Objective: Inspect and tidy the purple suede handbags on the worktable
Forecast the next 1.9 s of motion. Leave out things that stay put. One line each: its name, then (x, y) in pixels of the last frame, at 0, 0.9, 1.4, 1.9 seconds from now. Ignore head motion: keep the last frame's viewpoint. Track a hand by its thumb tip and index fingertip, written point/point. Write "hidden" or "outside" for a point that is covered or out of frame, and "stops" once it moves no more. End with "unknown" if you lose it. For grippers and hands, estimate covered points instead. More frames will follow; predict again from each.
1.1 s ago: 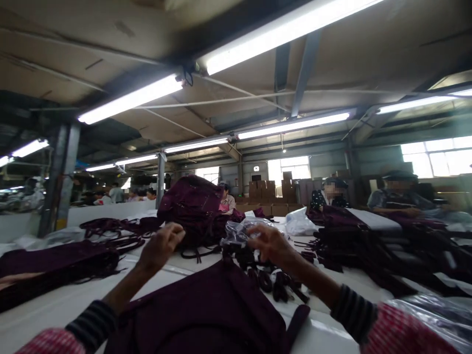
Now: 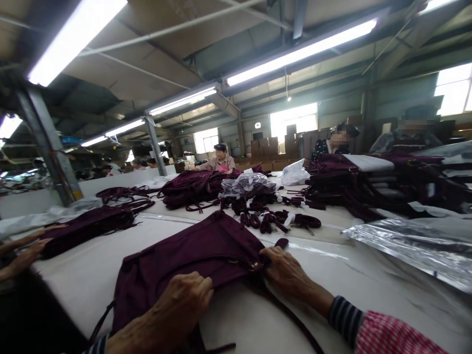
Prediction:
purple suede handbag: (188, 264) (185, 286) (175, 301) (173, 300)
left hand: (207, 289)/(205, 304) (232, 284)/(224, 297) (191, 339)/(186, 324) (190, 329)/(187, 305)
right hand: (268, 266)/(260, 257) (216, 338)/(225, 332) outside outside

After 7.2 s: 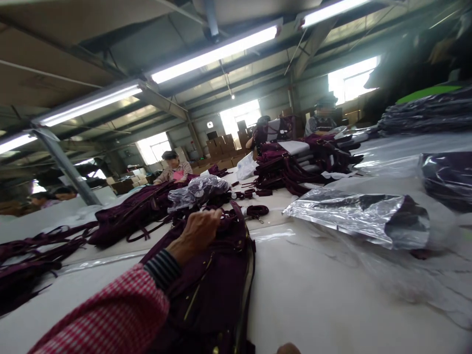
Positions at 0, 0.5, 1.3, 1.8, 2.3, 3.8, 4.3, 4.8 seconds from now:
purple suede handbag: (203, 285) (193, 295) (188, 309) (188, 284) (197, 306) (179, 267) (177, 299) (178, 295)
left hand: (213, 223)/(218, 222) (188, 253)/(189, 242) (131, 318)/(128, 317) (253, 287)/(260, 279) (229, 269)/(212, 277) unknown

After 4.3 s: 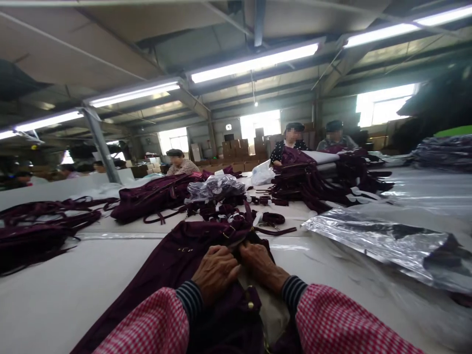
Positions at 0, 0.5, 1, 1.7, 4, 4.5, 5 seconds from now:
purple suede handbag: (188, 285) (190, 282) (185, 282) (201, 249) (216, 260) (269, 224) (269, 224)
left hand: (238, 266)/(232, 277) (238, 264)/(232, 277) (239, 264)/(233, 276) (240, 257)/(246, 263) (236, 259)/(243, 269) unknown

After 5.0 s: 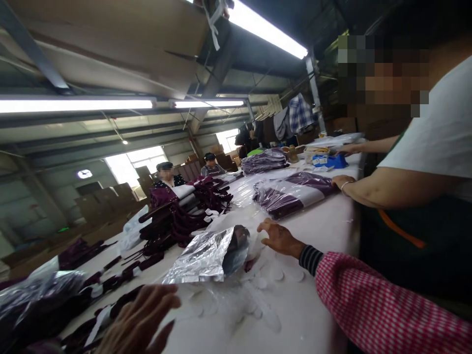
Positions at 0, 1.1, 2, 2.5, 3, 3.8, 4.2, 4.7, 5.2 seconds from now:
silver foil pouch: (209, 256) (192, 256) (185, 263) (192, 257) (182, 259) (193, 264) (193, 264) (193, 264) (187, 262)
translucent white plastic bag: (232, 282) (236, 239) (236, 242) (238, 249) (231, 250) (234, 239) (226, 289) stops
small green paper square: hidden (256, 240) hidden hidden (256, 237) (248, 241) (241, 244) outside outside
left hand: (187, 310)/(196, 293) (221, 231)/(221, 233) (222, 240)/(222, 244) (227, 249)/(227, 249) (212, 247)/(214, 250) outside/(242, 316) (205, 334)/(224, 316) (212, 316)/(218, 287) (216, 269)/(220, 263)
right hand: (267, 240)/(259, 231) (264, 233)/(261, 233) (265, 233)/(258, 231) (258, 236)/(261, 234) (250, 233)/(256, 235) (256, 232)/(249, 229) (243, 252)/(239, 244) outside (240, 257)/(236, 255)

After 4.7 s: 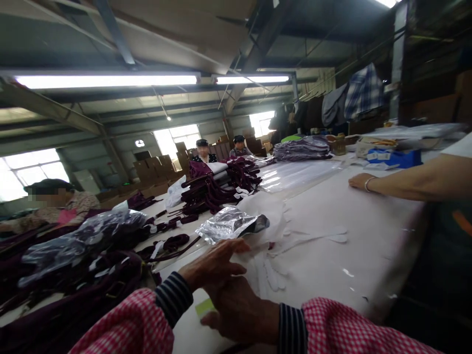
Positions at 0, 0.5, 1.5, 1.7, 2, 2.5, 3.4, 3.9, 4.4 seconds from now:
silver foil pouch: (230, 225) (221, 225) (222, 223) (219, 223) (220, 221) (227, 215) (229, 218) (217, 228) (217, 228)
translucent white plastic bag: (265, 256) (265, 256) (260, 234) (259, 231) (256, 229) (254, 228) (251, 229) (247, 234) (225, 242)
bunch of green paper squares: hidden hidden hidden hidden hidden (254, 226) hidden hidden (244, 228)
left hand: (241, 270)/(248, 251) (246, 237)/(249, 234) (241, 220)/(239, 209) (244, 224)/(240, 211) (235, 225)/(237, 225) (220, 212)/(223, 215) (218, 222)/(219, 220) unknown
right hand: (203, 330)/(201, 293) (269, 233)/(265, 230) (279, 238)/(277, 243) (270, 225)/(267, 229) (263, 225)/(254, 224) (255, 227)/(252, 226) (247, 228)/(248, 231) (254, 222)/(249, 223) (240, 230)/(242, 234)

